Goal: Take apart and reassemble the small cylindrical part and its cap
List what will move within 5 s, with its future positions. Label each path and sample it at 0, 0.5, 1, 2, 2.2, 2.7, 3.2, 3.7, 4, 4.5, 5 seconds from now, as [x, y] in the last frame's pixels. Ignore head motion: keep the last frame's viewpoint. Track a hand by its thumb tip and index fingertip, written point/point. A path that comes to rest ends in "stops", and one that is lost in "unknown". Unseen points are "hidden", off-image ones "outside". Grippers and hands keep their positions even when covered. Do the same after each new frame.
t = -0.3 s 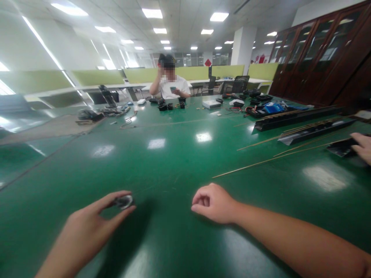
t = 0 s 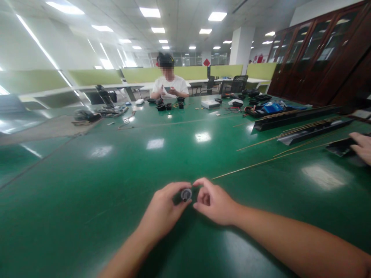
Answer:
small black and silver cylindrical part with shaft: [186, 195] [189, 204] [189, 203] [189, 203] [187, 201] [185, 193] [187, 197] [187, 199] stops
left hand: [187, 199]/[191, 189] [191, 207]/[195, 197] [190, 207]/[194, 196] [192, 204]/[192, 197] [191, 204]/[192, 194] [189, 198]/[190, 185] [189, 201]/[190, 193] [189, 202]/[192, 191] [190, 203]/[192, 195] stops
right hand: [196, 207]/[193, 189] [199, 208]/[192, 189] [198, 208]/[192, 192] [196, 203]/[191, 194] [196, 204]/[192, 192] [196, 206]/[191, 191] [196, 206]/[191, 193] [196, 206]/[194, 187] [197, 207]/[194, 195] [197, 205]/[194, 199] [197, 205]/[195, 201]

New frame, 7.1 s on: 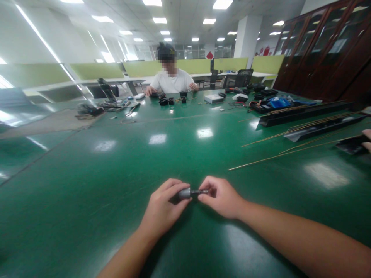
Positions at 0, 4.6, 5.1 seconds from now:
small black and silver cylindrical part with shaft: [186, 194] [135, 198] [191, 194]
left hand: [187, 196]/[190, 188] [154, 201]/[152, 191] [193, 199]/[196, 188]
right hand: [200, 197]/[201, 194] [194, 211]/[199, 210] [196, 212]/[204, 209]

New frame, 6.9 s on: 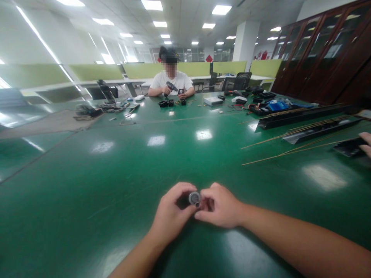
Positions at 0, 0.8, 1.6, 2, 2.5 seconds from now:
small black and silver cylindrical part with shaft: [195, 198] [188, 195] stops
right hand: [196, 217]/[205, 212] [198, 209]/[200, 200] [200, 203]/[198, 196] [200, 202]/[199, 198] [199, 199]/[198, 199]

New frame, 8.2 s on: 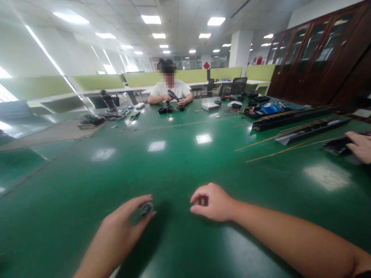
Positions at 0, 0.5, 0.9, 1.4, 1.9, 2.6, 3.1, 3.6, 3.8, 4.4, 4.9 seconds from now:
small black and silver cylindrical part with shaft: hidden [183, 190] [187, 192] [189, 191] [190, 190] [189, 192] stops
right hand: [192, 211]/[193, 206] [197, 204]/[196, 196] [197, 202]/[193, 188] [197, 204]/[189, 190] [196, 204]/[191, 191] [199, 197]/[197, 187] [198, 196]/[196, 191] [197, 197]/[195, 192] stops

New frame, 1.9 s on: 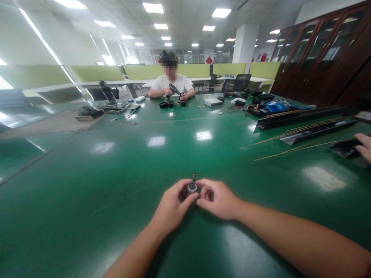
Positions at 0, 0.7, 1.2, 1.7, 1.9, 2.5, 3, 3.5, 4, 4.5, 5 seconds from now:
left hand: [196, 193]/[196, 185] [193, 194]/[196, 183] [193, 195]/[197, 186] [194, 195]/[198, 185] [194, 196]/[198, 186] [193, 195]/[197, 186] [192, 195]/[196, 186] [192, 195]/[196, 186] [192, 194]/[195, 186] [190, 194]/[194, 185] [188, 193]/[191, 185]
right hand: [198, 203]/[193, 188] [202, 195]/[199, 184] [201, 194]/[198, 188] [200, 195]/[198, 190] [200, 195]/[198, 191] [199, 195]/[198, 191] [199, 194]/[198, 192] [199, 194]/[199, 191] [200, 194]/[200, 191] stops

